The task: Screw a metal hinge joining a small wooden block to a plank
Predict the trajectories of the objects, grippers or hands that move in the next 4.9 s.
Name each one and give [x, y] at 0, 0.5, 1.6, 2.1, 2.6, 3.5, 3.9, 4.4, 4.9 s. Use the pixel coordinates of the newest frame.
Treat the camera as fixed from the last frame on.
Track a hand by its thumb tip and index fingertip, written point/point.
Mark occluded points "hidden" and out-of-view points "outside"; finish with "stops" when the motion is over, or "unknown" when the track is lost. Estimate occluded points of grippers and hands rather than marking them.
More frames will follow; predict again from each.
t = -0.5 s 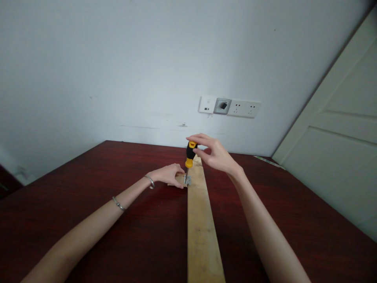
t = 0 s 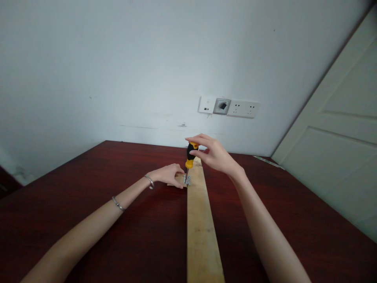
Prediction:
yellow and black screwdriver: [190, 158] [192, 158] [193, 158] [189, 156] [192, 157] [193, 157] [194, 155] [205, 151] [211, 162]
right hand: [193, 152]/[184, 142] [196, 153]/[187, 140] [188, 153]/[190, 147] [190, 155]/[187, 140] [190, 156]/[187, 141] [189, 156]/[190, 140] [190, 154]/[191, 138] [208, 137]/[210, 131] [208, 152]/[206, 154]

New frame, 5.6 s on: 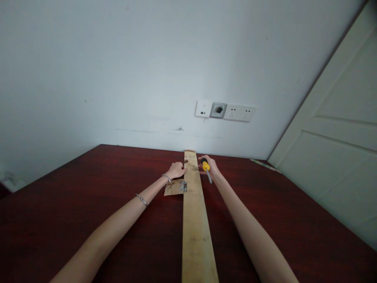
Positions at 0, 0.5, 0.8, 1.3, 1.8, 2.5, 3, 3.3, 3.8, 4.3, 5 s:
yellow and black screwdriver: [206, 166] [205, 166] [206, 164] [208, 160] [209, 159] [208, 141] [198, 146] [196, 148] stops
left hand: [188, 169]/[184, 174] [187, 172]/[188, 175] [188, 171]/[190, 172] [190, 167]/[191, 165] [188, 165]/[188, 160] stops
right hand: [203, 157]/[200, 159] [201, 155]/[197, 155] [202, 153]/[198, 153] [204, 146]/[201, 146] [206, 143]/[204, 143] [212, 137]/[219, 121] [200, 141]/[205, 127] [198, 143]/[201, 129] [196, 144]/[199, 131] stops

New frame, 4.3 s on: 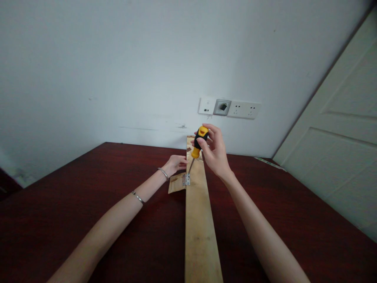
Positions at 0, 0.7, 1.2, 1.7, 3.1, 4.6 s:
yellow and black screwdriver: [198, 145] [198, 146] [197, 147] [196, 147] [195, 151] [194, 152]
right hand: [200, 140]/[202, 126] [199, 140]/[201, 126] [201, 141]/[200, 128] [203, 139]/[198, 126] [194, 146]/[191, 134] [198, 143]/[190, 133]

